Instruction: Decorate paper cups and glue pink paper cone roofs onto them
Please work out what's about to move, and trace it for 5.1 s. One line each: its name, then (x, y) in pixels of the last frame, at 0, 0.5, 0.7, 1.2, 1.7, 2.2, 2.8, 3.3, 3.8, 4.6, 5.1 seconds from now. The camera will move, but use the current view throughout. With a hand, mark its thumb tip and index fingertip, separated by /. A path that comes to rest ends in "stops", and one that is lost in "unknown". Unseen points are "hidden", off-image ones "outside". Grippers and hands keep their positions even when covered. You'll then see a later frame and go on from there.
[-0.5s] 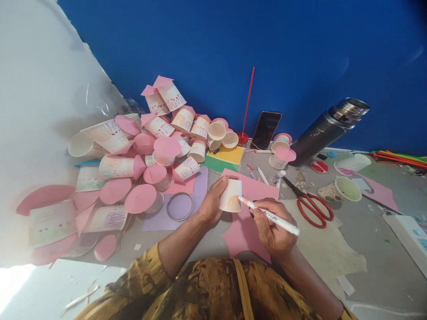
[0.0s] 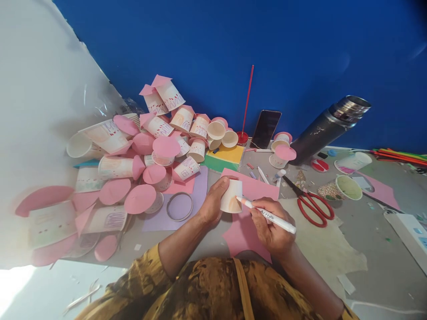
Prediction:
white paper cup with orange drawing: (232, 196) (232, 197) (232, 197) (232, 196) (233, 197) (235, 197) (234, 198) (230, 193) (226, 184) (223, 181) (220, 181)
white acrylic marker: (267, 215) (266, 215) (266, 216) (267, 215) (270, 219) (275, 214) (274, 212) (283, 208) (259, 193) hidden hidden
left hand: (229, 177)/(238, 181) (231, 179)/(238, 182) (231, 178)/(238, 182) (232, 178)/(237, 182) (231, 179)/(238, 182) (230, 177)/(241, 179) (227, 177)/(244, 181) (222, 175)/(239, 179) (220, 173)/(228, 172) (218, 171)/(230, 171) (216, 169)/(229, 171)
right hand: (254, 208)/(251, 206) (255, 209)/(250, 207) (254, 210)/(250, 209) (255, 208)/(251, 207) (257, 210)/(253, 208) (261, 207)/(259, 206) (261, 208)/(259, 206) (275, 203)/(270, 209) (265, 199)/(250, 190) (278, 183)/(272, 180) (271, 185)/(268, 186)

